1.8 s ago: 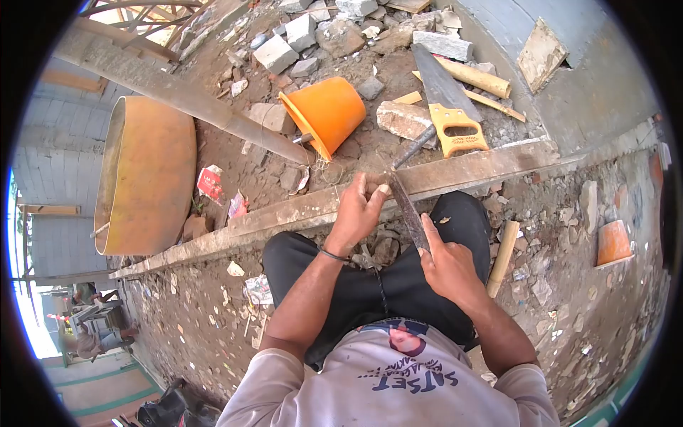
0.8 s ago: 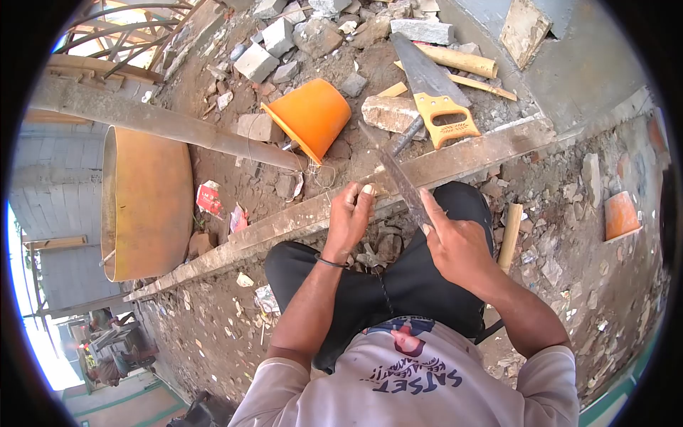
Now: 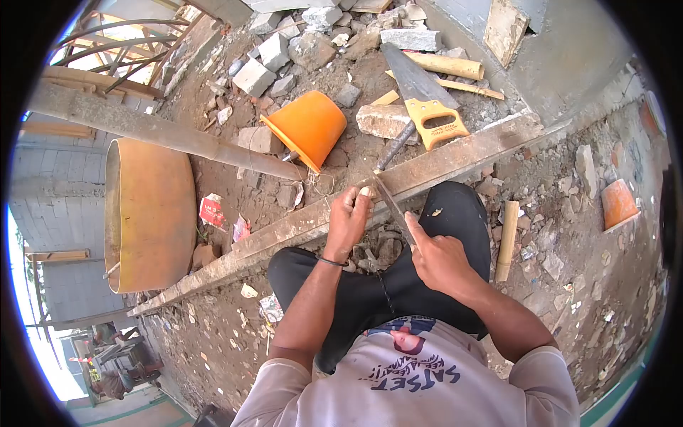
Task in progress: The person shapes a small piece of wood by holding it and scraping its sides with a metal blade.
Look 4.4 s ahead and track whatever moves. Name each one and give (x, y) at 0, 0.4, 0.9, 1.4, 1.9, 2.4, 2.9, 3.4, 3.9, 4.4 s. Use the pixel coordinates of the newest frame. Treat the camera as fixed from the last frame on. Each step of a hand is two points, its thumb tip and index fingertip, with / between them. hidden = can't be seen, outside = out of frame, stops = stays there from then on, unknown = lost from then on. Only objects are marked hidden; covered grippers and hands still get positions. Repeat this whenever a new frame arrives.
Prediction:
small piece of wood: (365, 192) (364, 201) outside (239, 342) (293, 242) (364, 190) (362, 188) (367, 189) (364, 190) (361, 191)
left hand: (366, 192)/(368, 205) (356, 199)/(358, 195) outside unknown
right hand: (417, 249)/(414, 209) (416, 238)/(417, 210) (413, 237)/(413, 217) (400, 233)/(398, 235) (403, 235)/(401, 228) (421, 239)/(424, 224) (420, 244)/(417, 206) (422, 244)/(418, 206) (417, 246)/(409, 211) (406, 233)/(404, 227)

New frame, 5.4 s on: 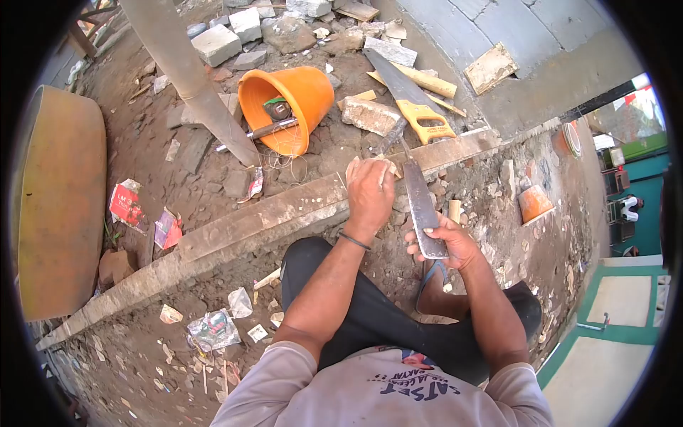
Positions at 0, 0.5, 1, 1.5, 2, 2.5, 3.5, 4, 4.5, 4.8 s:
flat metal blade: (423, 207) (422, 192) (432, 173) (416, 176) (420, 174) (426, 159) (416, 175) (417, 172) (435, 162) (423, 169)
right hand: (428, 229)/(418, 216) (435, 231)/(440, 194) (439, 225)/(448, 185) (437, 226)/(437, 186) (440, 223)/(442, 183) stops

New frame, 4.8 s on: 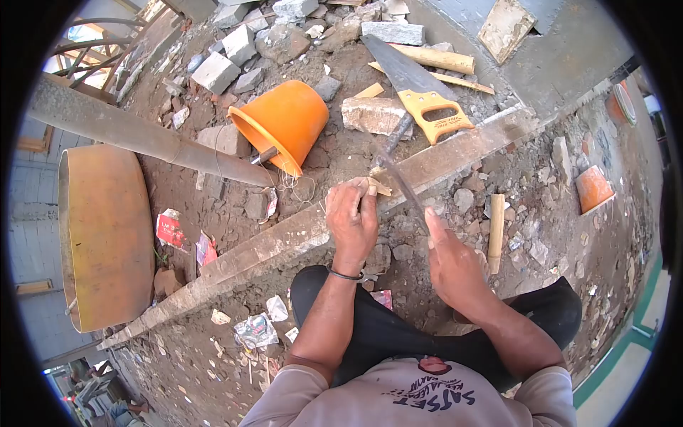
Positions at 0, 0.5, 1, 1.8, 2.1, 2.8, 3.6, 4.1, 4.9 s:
flat metal blade: (407, 191) (414, 180) (405, 175) (415, 197) (413, 208) (411, 207) (411, 189) (414, 193) (415, 194)
small piece of wood: (379, 188) (379, 188) (379, 188) (383, 189) (387, 195) stops
left hand: (370, 190)/(368, 186) (370, 190)/(368, 187) (370, 189)/(368, 186) (375, 205)/(374, 186) (388, 211)/(388, 193) stops
right hand: (434, 253)/(430, 207) (433, 252)/(429, 204) (435, 251)/(423, 204) (437, 256)/(439, 204) (430, 257)/(431, 207) (436, 260)/(434, 213) (441, 250)/(438, 199) (443, 249)/(439, 198) (448, 244)/(443, 195)

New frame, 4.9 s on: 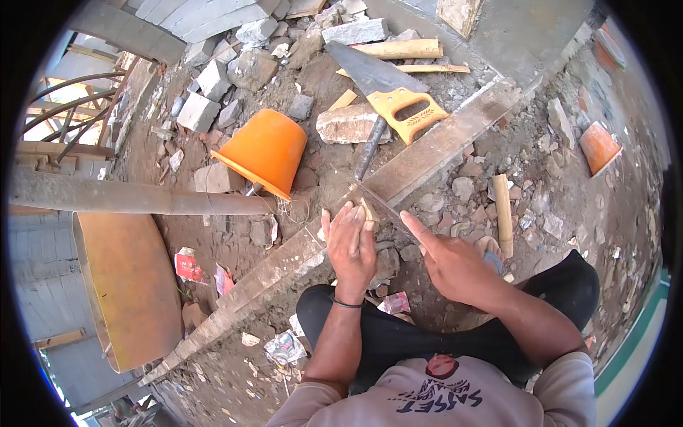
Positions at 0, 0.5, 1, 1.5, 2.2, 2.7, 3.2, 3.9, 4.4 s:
flat metal blade: (385, 208) (380, 211) (392, 176) (379, 195) (386, 161) (393, 213) (392, 217) (384, 215) (380, 194)
left hand: (369, 223)/(366, 211) (367, 221)/(365, 210) (365, 221)/(362, 209) (364, 220)/(361, 208) (363, 220)/(360, 209) (361, 217)/(358, 205) (354, 217)/(352, 208) (351, 207)/(350, 212) (349, 205)/(349, 211)
right hand: (430, 252)/(414, 204) (427, 252)/(411, 205) (424, 245)/(411, 192) (420, 240)/(403, 192) (415, 234)/(404, 179) (406, 238)/(400, 206) (406, 248)/(403, 221) (418, 264)/(409, 215) (415, 255)/(405, 207)

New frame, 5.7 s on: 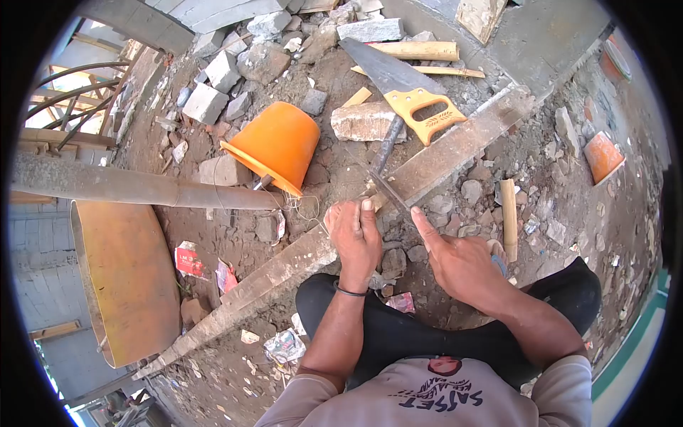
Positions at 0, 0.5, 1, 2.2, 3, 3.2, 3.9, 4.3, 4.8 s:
flat metal blade: (395, 197) (392, 198) (409, 163) (416, 219) (390, 206) (388, 206) (403, 195) (392, 203) (400, 187)
small piece of wood: (376, 201) (376, 202) (376, 202) (372, 205) (379, 212) stops
left hand: (368, 202)/(367, 211) (368, 204)/(367, 210) (368, 203)/(367, 211) (367, 220)/(365, 205) (382, 224)/(378, 207) (380, 225)/(377, 207) (381, 224)/(378, 214) stops
right hand: (436, 257)/(419, 210) (436, 246)/(424, 196) (437, 240)/(431, 191) (422, 253)/(419, 233) (424, 264)/(415, 213) (425, 266)/(413, 217) (428, 258)/(420, 209) stops

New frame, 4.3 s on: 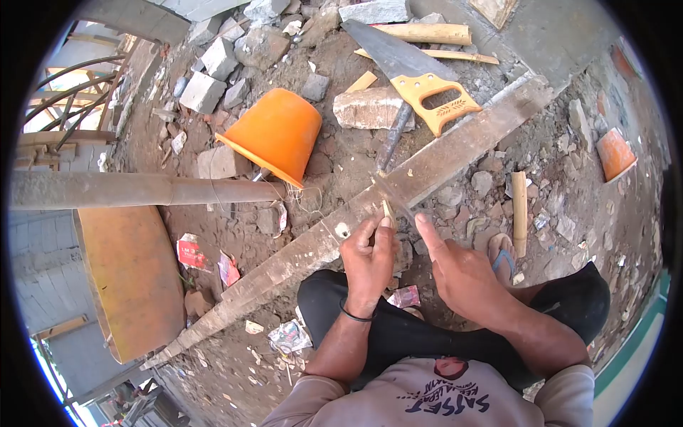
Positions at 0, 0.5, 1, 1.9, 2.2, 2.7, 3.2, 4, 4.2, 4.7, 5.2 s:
flat metal blade: (399, 203) (409, 185) (406, 195) (412, 185) (412, 193) (415, 224) (409, 205) (403, 201) (400, 206) (395, 203) (393, 185)
left hand: (385, 223)/(387, 212) (384, 222)/(387, 213) (383, 219)/(385, 208) (386, 218)/(390, 216) (384, 217)/(388, 215) (381, 212)/(382, 213) (381, 205)/(385, 209) stops

